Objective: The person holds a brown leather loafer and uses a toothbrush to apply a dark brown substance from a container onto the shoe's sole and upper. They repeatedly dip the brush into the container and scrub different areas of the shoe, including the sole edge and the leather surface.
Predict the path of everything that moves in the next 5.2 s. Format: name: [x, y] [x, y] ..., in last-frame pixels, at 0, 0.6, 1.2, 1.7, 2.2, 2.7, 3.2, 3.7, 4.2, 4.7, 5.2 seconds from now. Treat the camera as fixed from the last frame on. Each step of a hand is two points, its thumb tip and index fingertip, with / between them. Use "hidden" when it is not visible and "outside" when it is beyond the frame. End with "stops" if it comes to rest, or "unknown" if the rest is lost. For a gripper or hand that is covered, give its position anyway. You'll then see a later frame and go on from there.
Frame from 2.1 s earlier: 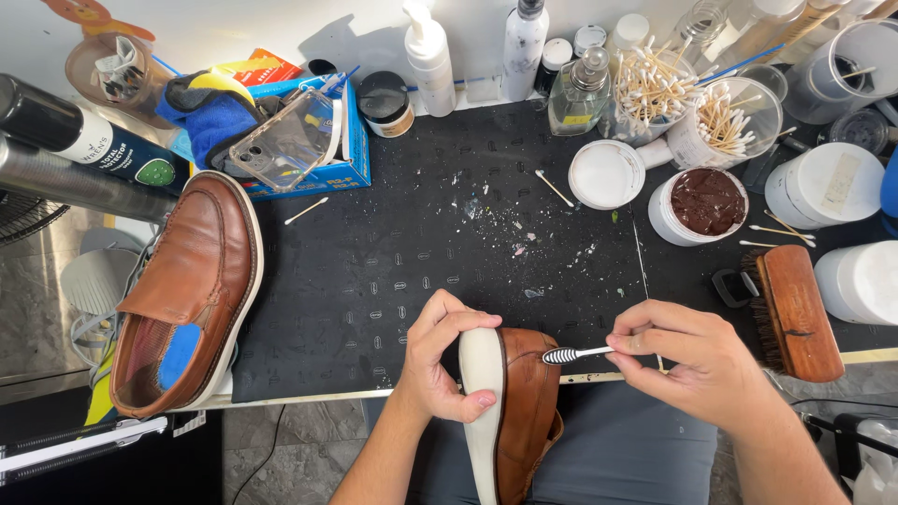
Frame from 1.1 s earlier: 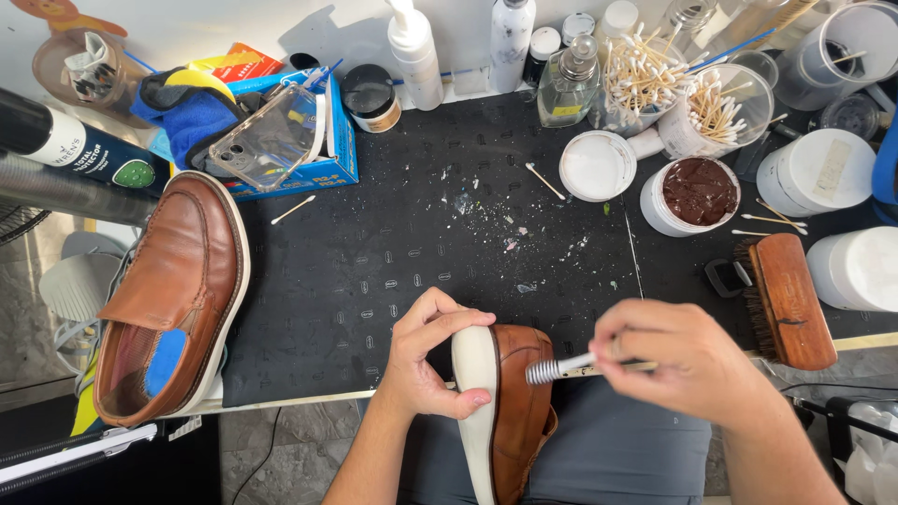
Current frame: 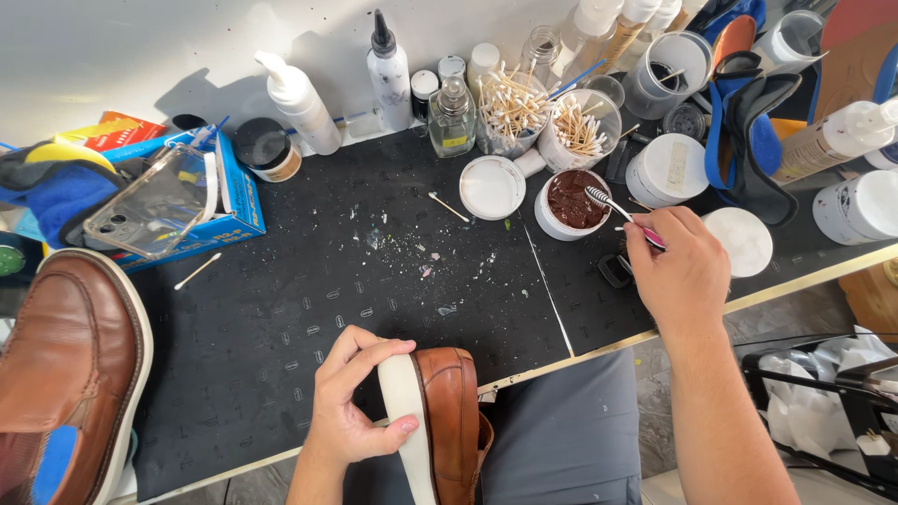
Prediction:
brown leather loafer with white sole: [438, 428] [434, 431] [428, 443] stops
white and pink toothbrush: [629, 217] [599, 258] [502, 352] [501, 360] [490, 372] [493, 383] [500, 379] [503, 374] [512, 400] [485, 343] [475, 360]
left hand: [414, 420]/[406, 345] [408, 417]/[406, 342] [402, 424]/[403, 348] [403, 425]/[407, 349] [407, 424]/[406, 348] [409, 440]/[408, 351] [407, 442]/[408, 349] [406, 440]/[408, 350] [406, 433]/[408, 347] [406, 440]/[407, 343] [407, 443]/[409, 343]
right hand: [631, 227]/[637, 228] [603, 270]/[606, 258] [509, 361]/[512, 350] [507, 370]/[516, 364] [490, 378]/[497, 373] [494, 388]/[497, 379] [502, 390]/[507, 381] [506, 382]/[517, 379] [514, 396]/[527, 402] [493, 357]/[495, 346] [481, 367]/[487, 362]

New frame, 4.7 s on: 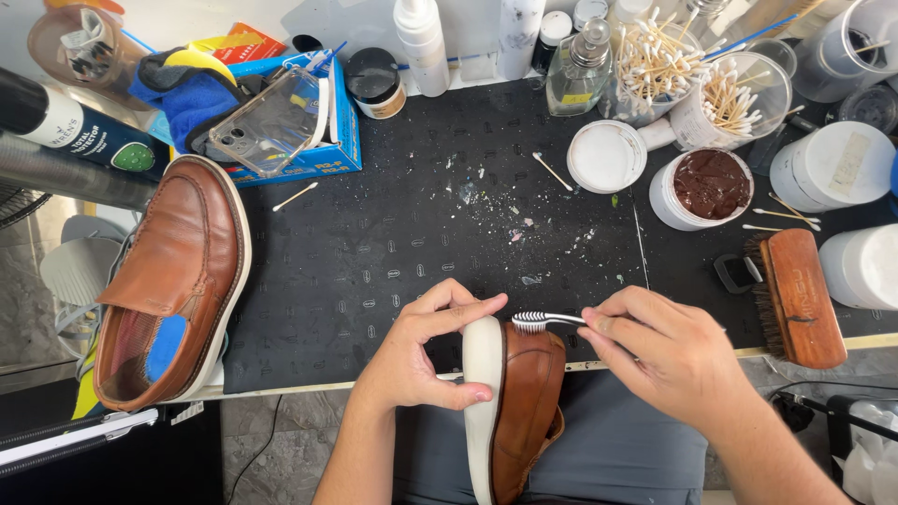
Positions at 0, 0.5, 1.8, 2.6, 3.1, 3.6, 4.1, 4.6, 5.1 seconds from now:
brown leather loafer with white sole: [514, 410] [511, 407] [475, 401] [503, 385] stops
white and pink toothbrush: [584, 321] [573, 337] [723, 256] [753, 220] [682, 285] [580, 353] [573, 327] [579, 323] [579, 342]
left hand: [486, 401]/[500, 304] [487, 404]/[503, 305] [414, 326]/[492, 299] [457, 287]/[520, 294] [440, 278]/[523, 287] [445, 280]/[527, 294] [448, 279]/[529, 295] [441, 281]/[529, 299] [436, 283]/[525, 298]
right hand: [589, 338]/[595, 327] [579, 346]/[589, 342] [721, 272]/[732, 250] [763, 243]/[761, 224] [688, 310]/[687, 283] [589, 365]/[582, 341] [584, 346]/[579, 328] [585, 343]/[574, 327] [592, 351]/[583, 337]

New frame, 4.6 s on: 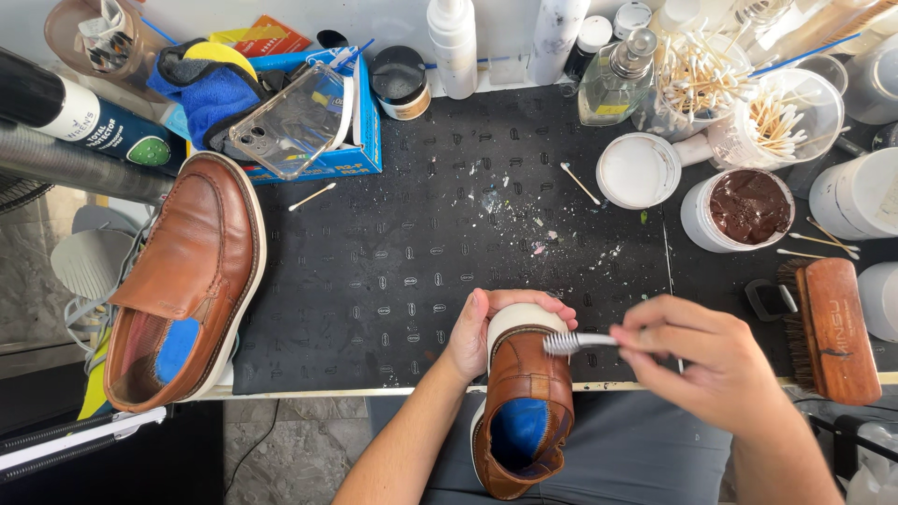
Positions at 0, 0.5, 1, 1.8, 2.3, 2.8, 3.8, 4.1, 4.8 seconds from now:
white and pink toothbrush: [615, 339] [615, 360] [624, 356] [813, 238] [813, 238] [660, 356] [621, 345] [618, 345] [626, 343]
right hand: [620, 360]/[609, 343] [629, 370]/[621, 355] [653, 372]/[652, 359] [805, 258]/[818, 240] [818, 258]/[824, 242] [680, 375]/[668, 347] [632, 370]/[623, 349] [626, 366]/[621, 346] [632, 357]/[624, 334]

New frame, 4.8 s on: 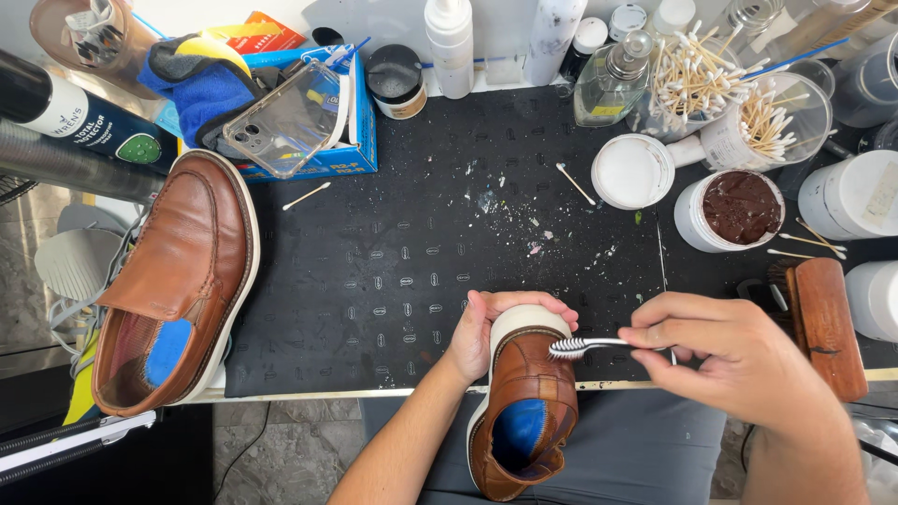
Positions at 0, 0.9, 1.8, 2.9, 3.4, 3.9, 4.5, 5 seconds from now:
white and pink toothbrush: [623, 341] [610, 332] [607, 330] [628, 361] [630, 369] [610, 351] [600, 341] [601, 337]
right hand: [629, 355]/[621, 333] [636, 355]/[631, 337] [617, 349]/[608, 327] [638, 372]/[640, 359] [648, 384]/[655, 370] [626, 367]/[623, 350] [616, 355]/[609, 333] [622, 363]/[629, 349]

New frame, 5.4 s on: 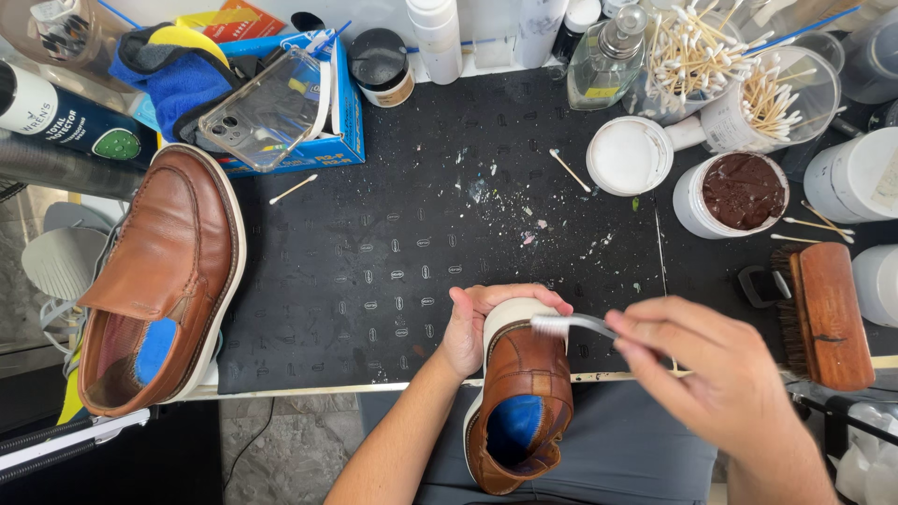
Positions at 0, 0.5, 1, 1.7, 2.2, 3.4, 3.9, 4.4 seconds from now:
brown leather loafer with white sole: [522, 396] [523, 395] [519, 395] [521, 393] [519, 395] [493, 401] stops
white and pink toothbrush: [608, 331] [633, 364] [588, 318] [604, 338] [609, 347] [568, 367] [560, 366] [567, 388]
left hand: [446, 290]/[557, 304] [449, 290]/[559, 308] [447, 289]/[557, 303] [447, 284]/[555, 301] [443, 288]/[554, 301] [459, 269]/[515, 312] [490, 275]/[517, 309] [492, 273]/[520, 305]
right hand: [620, 343]/[613, 317] [645, 373]/[641, 354] [605, 337]/[606, 324] [608, 356]/[609, 335] [608, 358]/[614, 343] [565, 382]/[570, 361] [564, 383]/[568, 367] [566, 393]/[565, 378]

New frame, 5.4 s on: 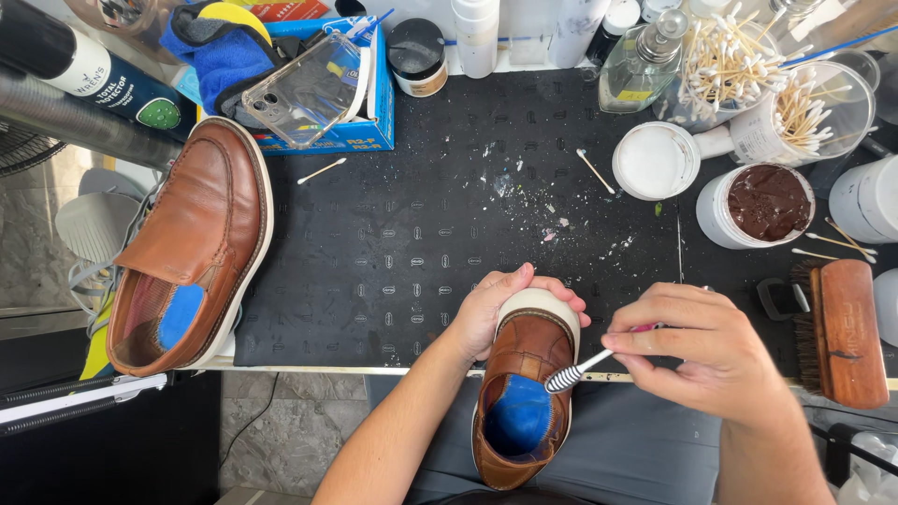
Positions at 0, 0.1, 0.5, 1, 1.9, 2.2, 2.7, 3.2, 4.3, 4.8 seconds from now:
brown leather loafer with white sole: [526, 389] [526, 389] [529, 388] [531, 390] [532, 390] [528, 389] [528, 389] [544, 389] [596, 402] [585, 401]
white and pink toothbrush: [609, 351] [612, 343] [644, 361] [637, 360] [611, 346] [610, 387] [606, 362] [643, 315] [849, 257] [830, 228]
left hand: [527, 261]/[564, 296] [528, 260]/[566, 295] [523, 256]/[571, 293] [521, 255]/[571, 294] [517, 252]/[567, 293] [516, 254]/[562, 293] [516, 254]/[563, 295] [497, 261]/[575, 291] [622, 339]/[591, 297] [593, 392]/[587, 303]
right hand: [610, 348]/[610, 338] [615, 345]/[613, 334] [654, 360]/[653, 349] [634, 354]/[651, 355] [616, 350]/[622, 342] [618, 387]/[620, 379] [614, 365]/[615, 356] [648, 326]/[642, 311] [847, 274]/[861, 264] [841, 248]/[841, 246]

